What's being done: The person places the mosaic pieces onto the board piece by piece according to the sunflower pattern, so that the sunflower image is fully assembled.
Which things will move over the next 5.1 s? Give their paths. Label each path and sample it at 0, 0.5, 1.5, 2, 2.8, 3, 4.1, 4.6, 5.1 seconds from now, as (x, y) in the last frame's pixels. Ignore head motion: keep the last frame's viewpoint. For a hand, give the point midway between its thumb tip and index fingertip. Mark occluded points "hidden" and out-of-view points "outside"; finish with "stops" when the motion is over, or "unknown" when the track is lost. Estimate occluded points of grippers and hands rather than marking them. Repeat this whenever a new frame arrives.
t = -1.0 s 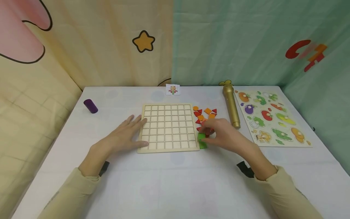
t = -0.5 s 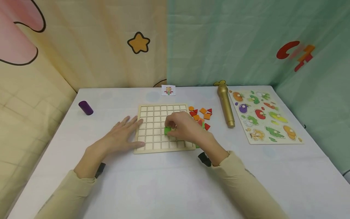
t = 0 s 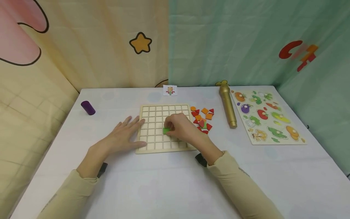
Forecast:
green square tile: (205, 125) (205, 125) (205, 125) (206, 124) (198, 122) (193, 125) (168, 136) stops
right hand: (163, 132) (166, 131) (202, 124) (203, 125) (197, 124) (192, 127) (167, 138) (178, 130) (197, 139)

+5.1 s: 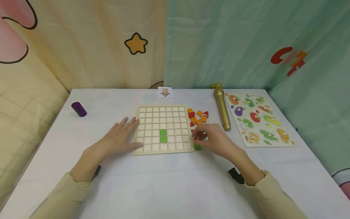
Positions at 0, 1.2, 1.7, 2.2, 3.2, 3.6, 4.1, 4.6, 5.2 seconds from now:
green square tile: (197, 147) (187, 141) (167, 139) (163, 147) stops
orange square tile: (199, 122) (199, 122) (199, 122) (199, 122) (199, 123) (199, 123) (199, 122) (193, 120) (171, 121)
right hand: (192, 142) (186, 143) (166, 142) (161, 148) (189, 122) (196, 122) (196, 123) (189, 123) (166, 124)

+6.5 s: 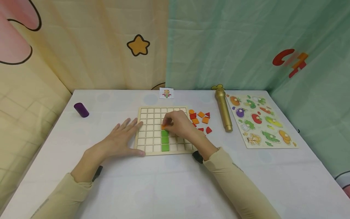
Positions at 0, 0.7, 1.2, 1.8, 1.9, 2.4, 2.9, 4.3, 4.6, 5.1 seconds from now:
orange square tile: (195, 121) hidden hidden (196, 120) (196, 120) (183, 119) (174, 120) stops
orange round tile: (191, 112) (191, 112) (191, 112) (191, 112) (191, 112) hidden hidden (192, 112) (192, 111) (179, 113)
right hand: (162, 128) (189, 117) (193, 118) (195, 119) (195, 119) (180, 119) (170, 121) (188, 111) (189, 110) (176, 110)

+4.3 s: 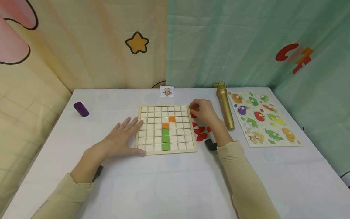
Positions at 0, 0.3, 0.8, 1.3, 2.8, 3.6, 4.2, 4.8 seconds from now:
orange round tile: (192, 110) (193, 110) (179, 112) (165, 116) (165, 120) stops
orange square tile: (202, 112) (202, 112) (202, 112) (202, 112) (202, 112) (193, 111) (163, 118) (157, 120)
right hand: (189, 109) (190, 109) (177, 109) (161, 114) (198, 108) (190, 110) (158, 119) (154, 121)

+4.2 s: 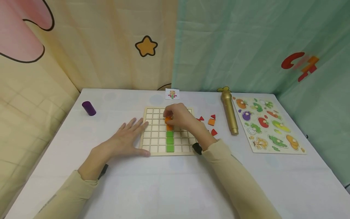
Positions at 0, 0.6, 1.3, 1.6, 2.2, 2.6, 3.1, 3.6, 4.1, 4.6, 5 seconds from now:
orange square tile: (212, 122) (212, 122) (212, 122) (212, 122) (212, 122) (212, 121) (197, 115) (176, 111) (171, 115) stops
right hand: (163, 120) (159, 122) (168, 119) (181, 116) (207, 120) (208, 122) (194, 116) (172, 111) (168, 115) stops

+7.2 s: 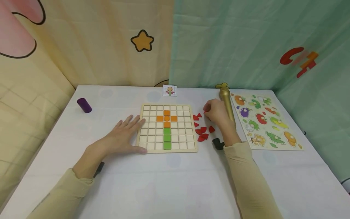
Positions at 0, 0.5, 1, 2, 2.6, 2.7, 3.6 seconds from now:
red triangle tile: (206, 111) (202, 111) (200, 113) (173, 109) (161, 112) stops
right hand: (204, 112) (202, 111) (199, 111) (170, 109) (157, 110) stops

